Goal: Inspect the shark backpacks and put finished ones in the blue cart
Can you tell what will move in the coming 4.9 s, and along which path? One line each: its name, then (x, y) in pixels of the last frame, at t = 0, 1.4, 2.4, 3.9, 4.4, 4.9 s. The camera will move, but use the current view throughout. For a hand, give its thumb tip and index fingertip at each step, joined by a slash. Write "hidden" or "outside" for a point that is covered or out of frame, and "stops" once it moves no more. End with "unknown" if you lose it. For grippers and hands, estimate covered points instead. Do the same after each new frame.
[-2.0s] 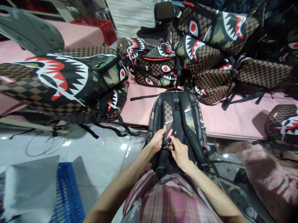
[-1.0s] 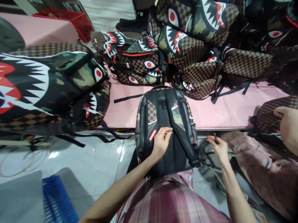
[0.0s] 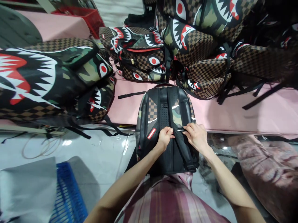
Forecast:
checkered camo shark backpack: (167, 130) (161, 131) (164, 131) (168, 117) (169, 114) (170, 117)
small black thread snips: (182, 129) (150, 144) (198, 149) (201, 93) (206, 103) (208, 105)
left hand: (175, 129)/(173, 132) (146, 152)/(147, 150) (144, 152)/(146, 148) (176, 73)/(177, 70) (187, 76)/(179, 79) (181, 75)/(181, 72)
right hand: (185, 132)/(184, 128) (154, 145)/(153, 142) (189, 149)/(189, 149) (192, 95)/(191, 94) (204, 100)/(197, 107) (200, 104)/(199, 110)

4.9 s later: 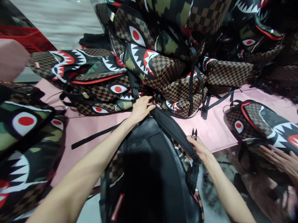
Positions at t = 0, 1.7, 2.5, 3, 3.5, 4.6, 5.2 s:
checkered camo shark backpack: (150, 170) (142, 196) (151, 198) (152, 197) (153, 192) (154, 199) (151, 201)
small black thread snips: (194, 136) (144, 145) (165, 184) (169, 179) (168, 144) hidden hidden
right hand: (186, 137)/(185, 143) (148, 146)/(141, 143) (166, 173)/(156, 172) (169, 168)/(158, 167) (172, 143)/(165, 139) (162, 147)/(162, 145) (159, 167)/(159, 168)

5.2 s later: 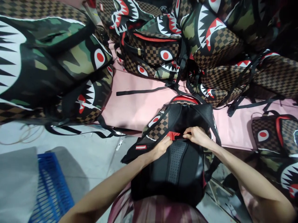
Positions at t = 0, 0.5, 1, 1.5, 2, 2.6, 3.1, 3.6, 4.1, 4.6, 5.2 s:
checkered camo shark backpack: (173, 155) (174, 153) (174, 155) (178, 156) (179, 154) (179, 153) (178, 154) (178, 153) (179, 153) (176, 152) (176, 151)
left hand: (170, 143)/(173, 144) (172, 143)/(174, 144) (176, 132)/(179, 130) (182, 132)/(181, 133) (180, 130)/(178, 131) (179, 129)/(182, 129) (179, 128)/(179, 130) (175, 124)/(176, 127) (181, 133)/(180, 136) (178, 156)/(173, 153) (177, 154)/(172, 154)
right hand: (184, 136)/(183, 136) (184, 135)/(184, 136) (183, 131)/(182, 133) (195, 130)/(194, 130) (191, 130)/(190, 132) (186, 129)/(185, 130) (191, 128)/(190, 129) (186, 128)/(186, 130) (188, 124)/(187, 128) (188, 130)/(187, 132) (186, 129)/(185, 131)

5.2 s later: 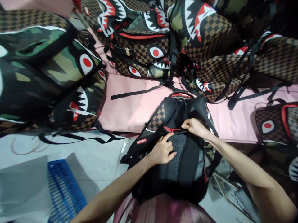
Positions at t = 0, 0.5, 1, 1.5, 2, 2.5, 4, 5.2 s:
checkered camo shark backpack: (173, 151) (174, 144) (171, 151) (191, 153) (199, 146) (190, 147) (197, 149) (197, 147)
small black thread snips: hidden (192, 146) (247, 207) (200, 215) (188, 197) (234, 205) (198, 208) (182, 206)
left hand: (175, 153)/(171, 153) (178, 132)/(184, 127) (140, 194)/(148, 180) (171, 205)/(177, 192) (180, 191)/(187, 185) (163, 193)/(168, 182) (176, 203)/(177, 200) (171, 198)/(170, 192)
right hand: (182, 127)/(182, 129) (192, 145)/(192, 141) (238, 215)/(233, 205) (193, 215)/(194, 197) (187, 198)/(182, 192) (229, 201)/(227, 196) (194, 207)/(191, 198) (185, 208)/(179, 200)

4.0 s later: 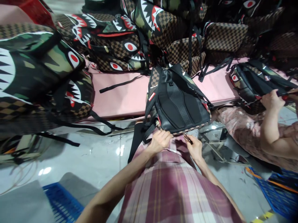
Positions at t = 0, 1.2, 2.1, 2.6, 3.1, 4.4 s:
small black thread snips: (188, 139) (177, 141) (173, 137) (172, 136) (193, 137) (166, 135)
left hand: (170, 136)/(171, 136) (167, 136)/(166, 136) (165, 136)/(165, 138) (166, 134)/(166, 137) (137, 144)/(133, 150) (156, 122)/(156, 127)
right hand: (185, 138)/(183, 136) (179, 141)/(174, 139) (174, 139)/(173, 136) (174, 138)/(173, 136) (191, 138)/(191, 135) (173, 132)/(167, 131)

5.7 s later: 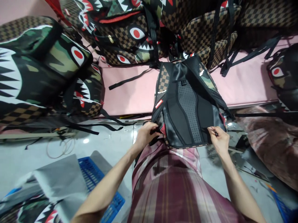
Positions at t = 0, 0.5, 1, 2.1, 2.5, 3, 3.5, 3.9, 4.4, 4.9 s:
small black thread snips: (211, 131) (180, 136) (174, 133) hidden hidden hidden hidden hidden (175, 135) (170, 136)
left hand: (163, 132)/(161, 130) (174, 128)/(168, 129) (172, 127)/(167, 128) (171, 125)/(168, 128) (171, 126)/(168, 128) (172, 125)/(168, 128) (172, 125)/(168, 128) (172, 125)/(167, 128) (166, 139)/(164, 133) (163, 137)/(164, 140)
right hand: (209, 128)/(208, 130) (180, 140)/(183, 135) (174, 135)/(174, 133) (172, 132)/(172, 131) (171, 132)/(172, 132) (171, 133)/(172, 132) (168, 135)/(170, 134) (173, 133)/(173, 131) (174, 137)/(174, 133) (172, 138)/(171, 135)

